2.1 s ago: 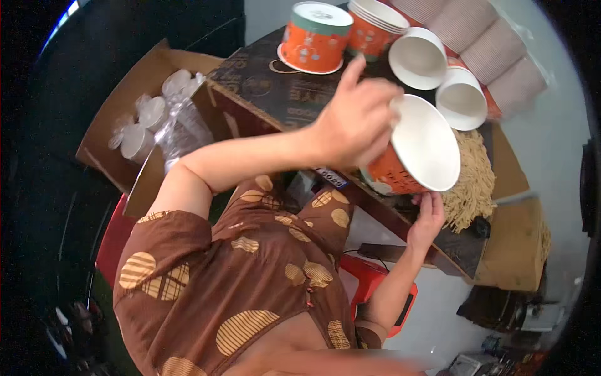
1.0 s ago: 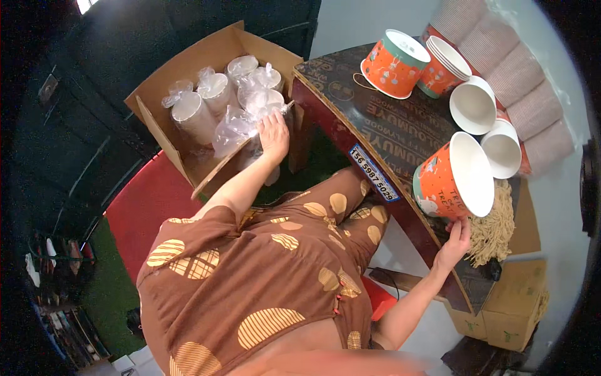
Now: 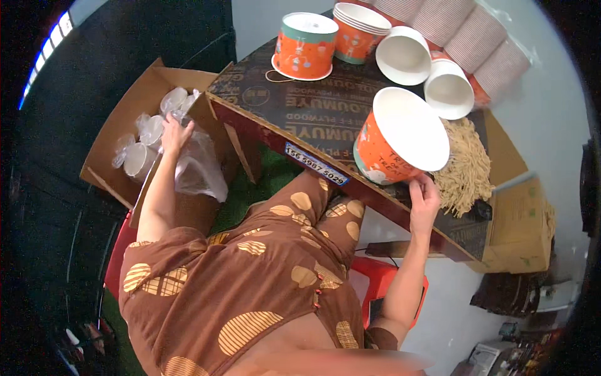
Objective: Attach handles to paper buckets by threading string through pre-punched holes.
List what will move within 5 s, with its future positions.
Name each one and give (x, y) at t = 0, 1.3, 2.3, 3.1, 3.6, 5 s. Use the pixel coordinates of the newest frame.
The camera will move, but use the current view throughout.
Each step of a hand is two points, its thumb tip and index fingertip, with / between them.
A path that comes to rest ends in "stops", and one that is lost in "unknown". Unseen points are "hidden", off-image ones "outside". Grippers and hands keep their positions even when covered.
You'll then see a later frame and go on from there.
orange trick-or-treat paper bucket: (400, 138) (384, 104) (384, 104) (384, 104) (384, 104) (385, 98)
tan string handle: hidden (430, 182) hidden (400, 171) (417, 185) (426, 182)
clear plastic bag: (197, 162) (215, 121) stops
left hand: (191, 122)/(169, 115) (368, 111)/(376, 102) (314, 115)/(318, 110) (318, 118)/(323, 115) (366, 167)/(363, 162) (359, 69)/(361, 68)
right hand: (413, 182)/(413, 173) (433, 193)/(431, 190) (449, 162)/(447, 153) (409, 177)/(410, 179) (380, 182)/(382, 177) (404, 188)/(403, 189)

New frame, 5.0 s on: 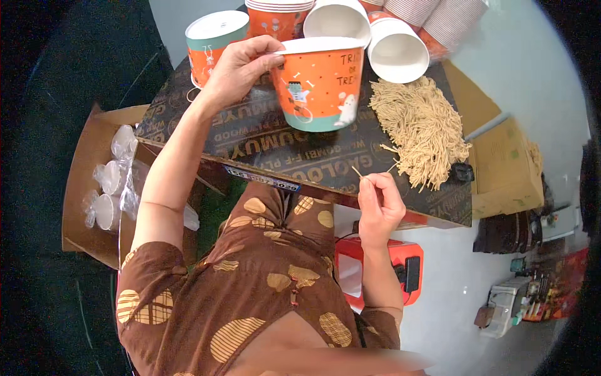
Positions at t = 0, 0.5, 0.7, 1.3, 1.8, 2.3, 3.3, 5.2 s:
orange trick-or-treat paper bucket: (319, 84) (329, 97) (324, 116) (315, 114) (341, 116) (339, 115) (336, 132) (350, 124)
tan string handle: (389, 169) (366, 168) (366, 170) (342, 177) (367, 186) (375, 179) (358, 185) hidden
left hand: (280, 59)/(282, 57) (278, 64)/(283, 68) (269, 75)/(277, 78) (264, 88)/(277, 71) (286, 116)/(302, 108) (288, 107)/(299, 102) (295, 112)/(305, 112) (313, 173)/(322, 173)
right hand: (365, 180)/(364, 183) (372, 175)/(369, 176) (372, 174)/(371, 172) (355, 181)/(353, 180) (382, 162)/(376, 160) (394, 164)/(391, 163) (369, 187)/(369, 189) (388, 180)/(393, 169)

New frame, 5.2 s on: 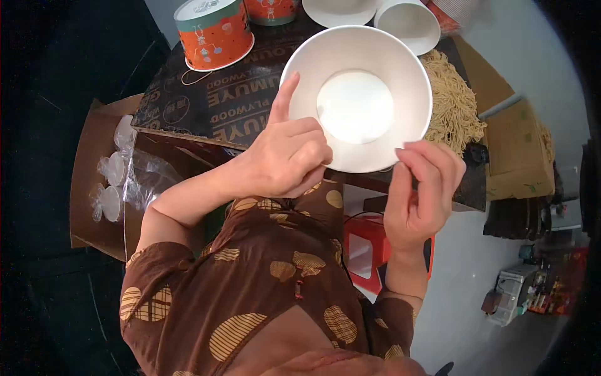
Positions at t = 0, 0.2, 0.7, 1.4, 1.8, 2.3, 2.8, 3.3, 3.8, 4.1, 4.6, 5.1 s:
orange trick-or-treat paper bucket: (356, 99) (349, 100) (360, 115) (364, 116) (352, 99) (346, 82) (342, 90) (342, 90) (343, 87) (329, 87) (286, 84) (312, 110)
left hand: (317, 153)/(325, 154) (313, 156)/(314, 157) (324, 169)/(312, 170) (327, 172)/(314, 171) (326, 155)/(315, 157) (336, 139)/(337, 123) (260, 80)/(278, 91) (287, 13)/(291, 15) (315, 46)/(333, 39) (288, 52)/(304, 40) (236, 51)/(246, 37) (261, 77)/(269, 64)
right hand: (399, 161)/(405, 149) (376, 162)/(376, 153) (358, 179)/(356, 174) (347, 180)/(347, 176) (367, 160)/(364, 153) (387, 136)/(392, 129) (400, 146)/(402, 138) (393, 133)/(391, 124) (401, 113)/(399, 109) (413, 94)/(404, 88) (390, 98)/(386, 103) (393, 95)/(390, 88)

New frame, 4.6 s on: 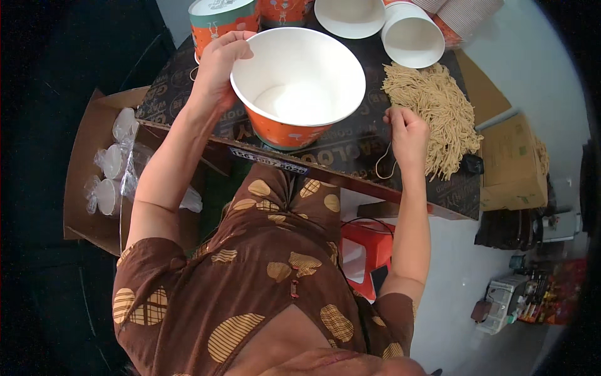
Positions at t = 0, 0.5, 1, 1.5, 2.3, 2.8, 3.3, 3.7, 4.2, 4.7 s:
orange trick-or-treat paper bucket: (297, 88) (323, 116) (334, 136) (332, 133) (331, 134) (331, 133) (324, 121) (324, 106) (330, 92) (300, 75)
tan string handle: (379, 165) (380, 178) hidden hidden hidden hidden hidden hidden (377, 169) (383, 167)
left hand: (249, 52)/(260, 39) (275, 80)/(282, 68) (288, 89)/(297, 81) (282, 82)/(289, 80) (285, 84)/(293, 81) (284, 83)/(292, 81) (270, 82)/(276, 79) (261, 86)/(268, 63) (263, 81)/(278, 74) (297, 100)/(295, 93)
right hand: (393, 109)/(388, 113) (401, 108)/(399, 100) (342, 118)/(329, 82) (337, 122)/(325, 82) (329, 115)/(313, 83) (332, 120)/(309, 83) (338, 140)/(347, 105) (349, 154)/(349, 145) (385, 118)/(383, 111) (356, 115)/(359, 109)

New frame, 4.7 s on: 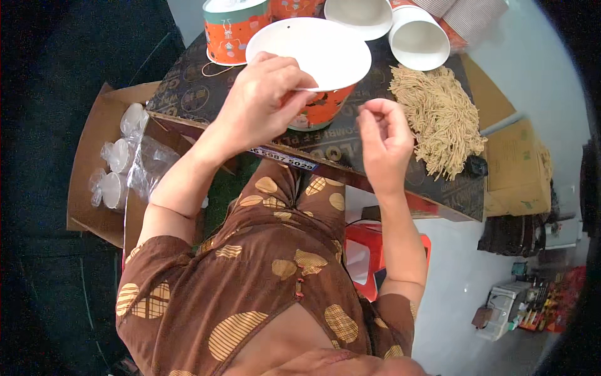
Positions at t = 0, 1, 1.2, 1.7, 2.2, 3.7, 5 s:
orange trick-or-treat paper bucket: (312, 71) (317, 70) (316, 70) (329, 66) stops
tan string handle: (390, 162) (402, 158) (401, 158) (392, 159) (385, 160) stops
left hand: (309, 94)/(306, 87) (334, 105)/(329, 101) (334, 105)/(329, 101) (338, 94)/(340, 85) (350, 150)/(366, 134) (359, 134)/(373, 124) (320, 177)/(329, 168)
right hand: (364, 112)/(367, 106) (351, 99)/(353, 108) (352, 100)/(354, 110) (380, 111)/(378, 112) (413, 145)/(410, 147) stops

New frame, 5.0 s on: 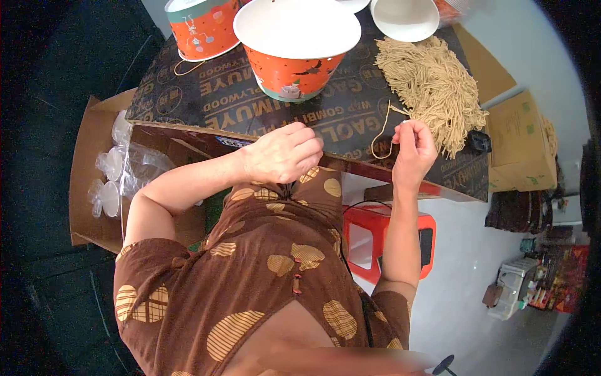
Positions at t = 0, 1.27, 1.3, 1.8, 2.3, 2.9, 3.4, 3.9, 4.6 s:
tan string handle: (375, 143) (397, 133) (396, 133) hidden hidden (389, 113) (378, 143) (378, 149) (346, 86)
left hand: (306, 165)/(314, 154) (339, 128)/(337, 130) (338, 128)/(336, 129) (221, 122)/(218, 125) (93, 184)/(93, 187) (92, 164)/(91, 168) (114, 93)/(103, 76) (248, 75)/(253, 44) (288, 65)/(287, 57)
right hand: (405, 123)/(403, 124) (347, 133)/(348, 132) (346, 133)/(347, 132) (373, 124)/(366, 124) (375, 118)/(368, 119) (372, 123)/(365, 125) (411, 125)/(409, 122) (387, 118)/(390, 122) (356, 101)/(353, 103)

